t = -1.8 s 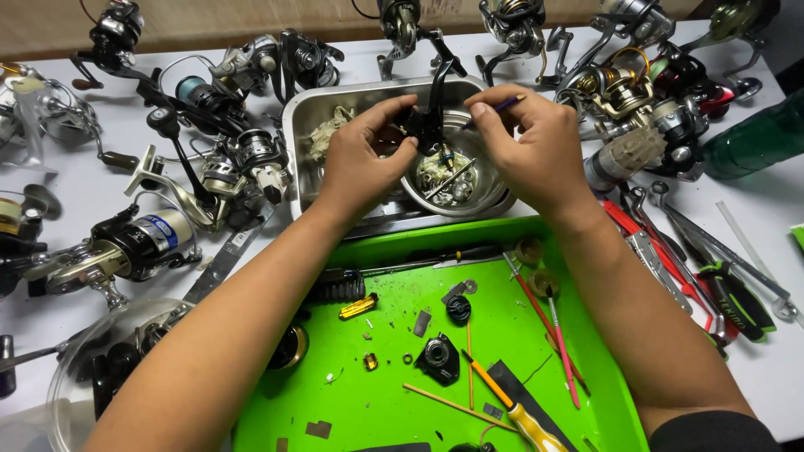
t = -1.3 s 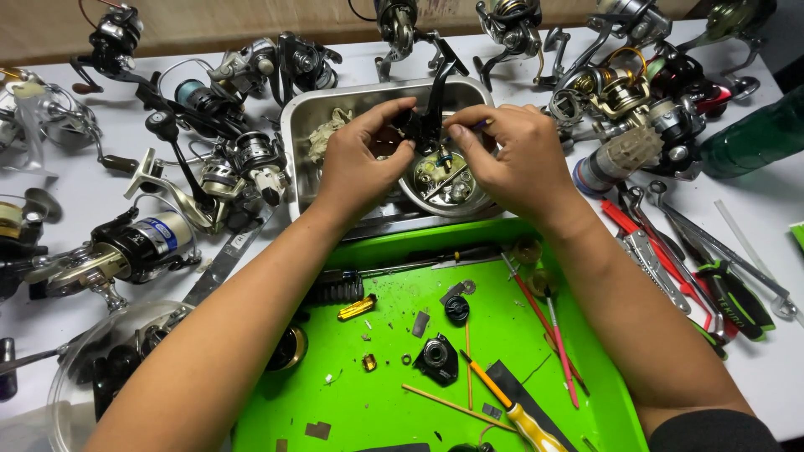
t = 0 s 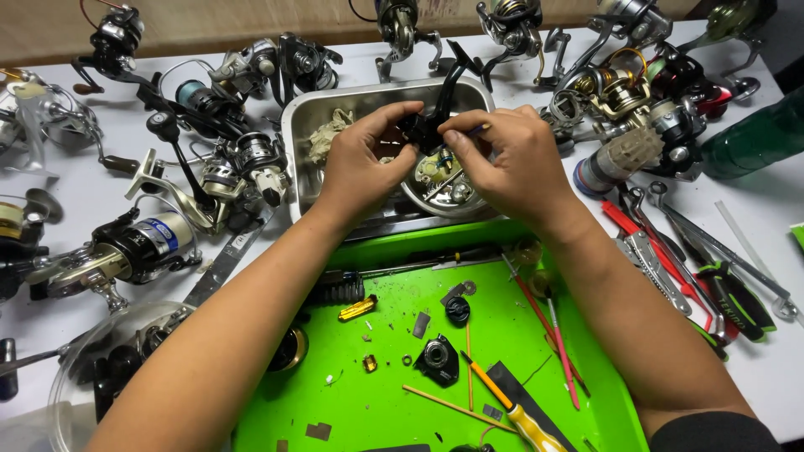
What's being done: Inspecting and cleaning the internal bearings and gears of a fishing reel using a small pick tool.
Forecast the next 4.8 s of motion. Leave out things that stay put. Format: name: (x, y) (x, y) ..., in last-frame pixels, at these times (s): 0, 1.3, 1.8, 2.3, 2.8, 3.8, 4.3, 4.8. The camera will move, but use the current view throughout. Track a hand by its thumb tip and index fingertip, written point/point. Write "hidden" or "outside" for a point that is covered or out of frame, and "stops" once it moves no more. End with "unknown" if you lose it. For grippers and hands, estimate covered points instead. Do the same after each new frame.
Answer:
thin purple pick tool: (470, 129) (491, 114) (475, 135) (474, 147) (482, 146) (483, 140) (477, 146) (487, 138)
right hand: (451, 131)/(440, 129) (478, 114)/(465, 113) (474, 140)/(466, 134) (469, 146)/(461, 140) (474, 150)/(466, 144) (468, 136)/(457, 132) (458, 141)/(451, 134) (472, 134)/(463, 128)

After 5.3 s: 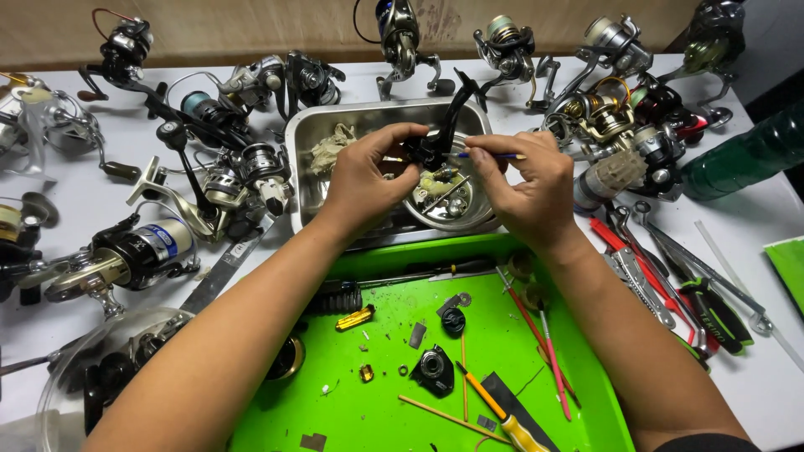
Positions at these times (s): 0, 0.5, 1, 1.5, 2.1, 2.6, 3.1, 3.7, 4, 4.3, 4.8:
thin purple pick tool: (489, 156) (480, 164) (476, 159) (484, 154) (480, 161) (475, 163) (470, 167) (472, 163) (497, 147) (487, 152) (488, 150)
right hand: (475, 149)/(467, 141) (461, 161)/(452, 153) (463, 158)/(454, 153) (474, 151)/(462, 145) (466, 154)/(453, 152) (460, 161)/(451, 156) (462, 171)/(453, 163) (465, 168)/(455, 158) (487, 138)/(478, 136) (477, 146)/(468, 144) (478, 142)/(467, 140)

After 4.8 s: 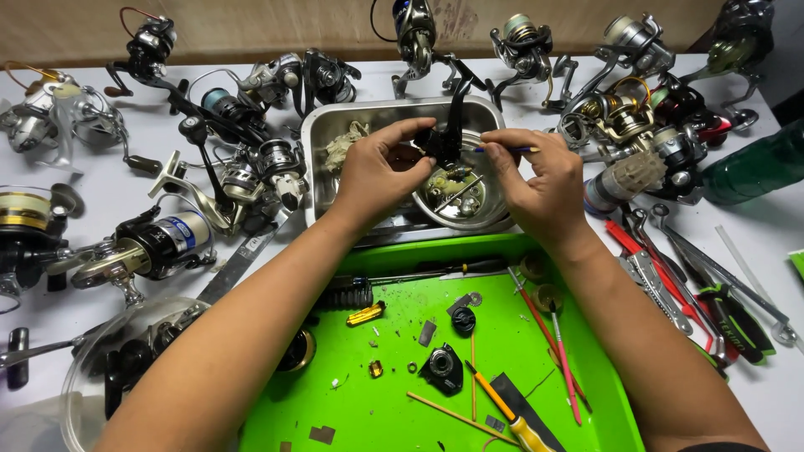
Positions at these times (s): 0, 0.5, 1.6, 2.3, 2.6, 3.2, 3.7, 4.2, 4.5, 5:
thin purple pick tool: (502, 149) (489, 159) (489, 162) (494, 156) (499, 152) (501, 151) (491, 159) (495, 156) (489, 160) (485, 162)
right hand: (493, 142)/(481, 139) (476, 153)/(466, 153) (474, 158)/(467, 153) (479, 153)/(471, 147) (488, 150)/(475, 145) (490, 149)/(477, 143) (473, 157)/(467, 150) (483, 156)/(472, 151) (479, 161)/(472, 154) (475, 167)/(469, 163)

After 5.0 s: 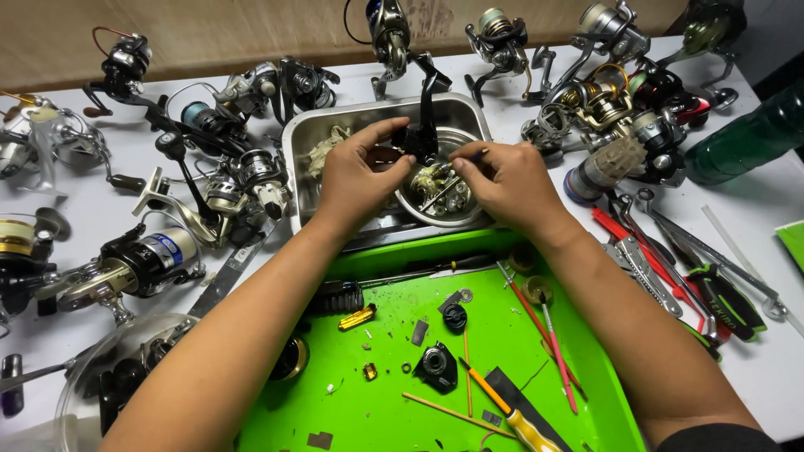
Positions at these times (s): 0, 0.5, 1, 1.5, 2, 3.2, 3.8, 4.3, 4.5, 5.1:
black fishing reel body: (421, 138) (426, 140) (431, 146) (432, 148) (435, 149) (434, 145) (430, 153) (431, 149) (426, 141) (427, 142)
thin purple pick tool: (467, 158) (483, 150) (490, 145) (481, 148) (482, 146) (477, 151) (482, 147) (474, 156) (472, 154) (481, 151)
left hand: (410, 161)/(404, 118) (414, 160)/(406, 118) (417, 164)/(411, 123) (419, 169)/(413, 128) (421, 170)/(415, 128) (419, 169)/(418, 126) (416, 174)/(435, 139) (411, 168)/(427, 130) (409, 164)/(410, 123) (412, 164)/(409, 123)
right hand: (457, 163)/(451, 160) (467, 146)/(457, 140) (476, 138)/(465, 132) (465, 144)/(460, 136) (468, 143)/(462, 135) (464, 148)/(458, 144) (471, 149)/(466, 146) (464, 158)/(461, 156) (465, 154)/(456, 155) (467, 147)/(461, 140)

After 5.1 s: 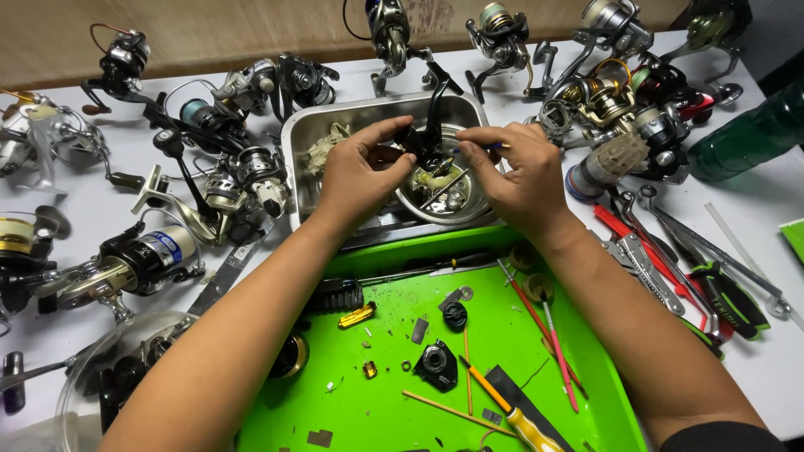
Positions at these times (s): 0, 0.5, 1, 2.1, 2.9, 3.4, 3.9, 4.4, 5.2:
thin purple pick tool: (480, 147) (480, 148) (476, 150) (467, 155) (469, 156) (468, 157) (471, 154) (467, 160) (472, 153)
left hand: (411, 161)/(408, 119) (415, 163)/(411, 122) (417, 163)/(412, 123) (413, 157)/(410, 117) (410, 163)/(415, 122) (411, 161)/(417, 120) (411, 162)/(419, 121) (415, 169)/(427, 130) (411, 160)/(409, 118)
right hand: (466, 144)/(460, 137) (464, 144)/(459, 137) (461, 146)/(455, 139) (453, 153)/(450, 147) (454, 156)/(447, 148) (454, 158)/(448, 150) (457, 153)/(449, 144) (459, 158)/(452, 154) (457, 152)/(451, 146)

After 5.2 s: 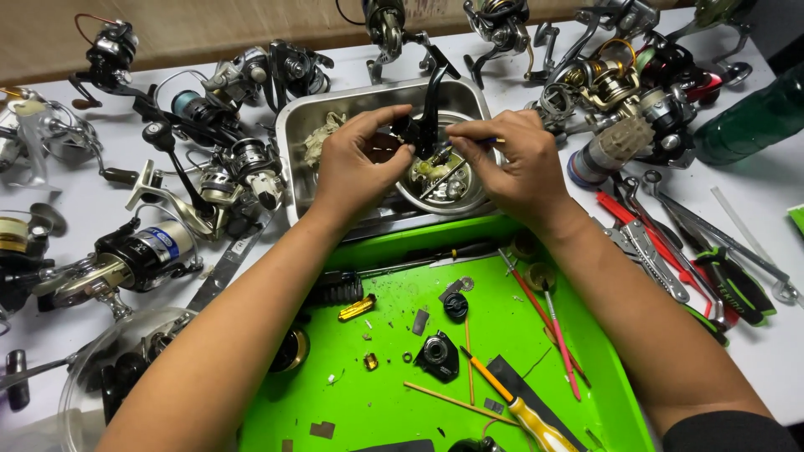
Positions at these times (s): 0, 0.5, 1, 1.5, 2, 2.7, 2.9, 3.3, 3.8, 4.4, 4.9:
thin purple pick tool: (471, 141) (464, 145) (463, 148) (466, 146) (479, 136) (459, 151) (464, 147) (472, 142) (465, 150) (479, 137) (472, 142)
left hand: (408, 149)/(405, 105) (408, 153)/(412, 109) (411, 155)/(416, 110) (412, 157)/(422, 114) (411, 146)/(411, 108) (411, 148)/(412, 109) (411, 148)/(411, 109) (410, 147)/(411, 107) (407, 152)/(405, 106) (405, 151)/(405, 107) (403, 144)/(396, 101)
right hand: (456, 140)/(449, 133) (448, 148)/(443, 141) (448, 148)/(443, 142) (457, 146)/(453, 141) (458, 138)/(459, 128) (443, 159)/(437, 143) (445, 156)/(439, 141) (451, 150)/(449, 138) (447, 155)/(444, 147) (461, 142)/(456, 134) (456, 142)/(449, 137)

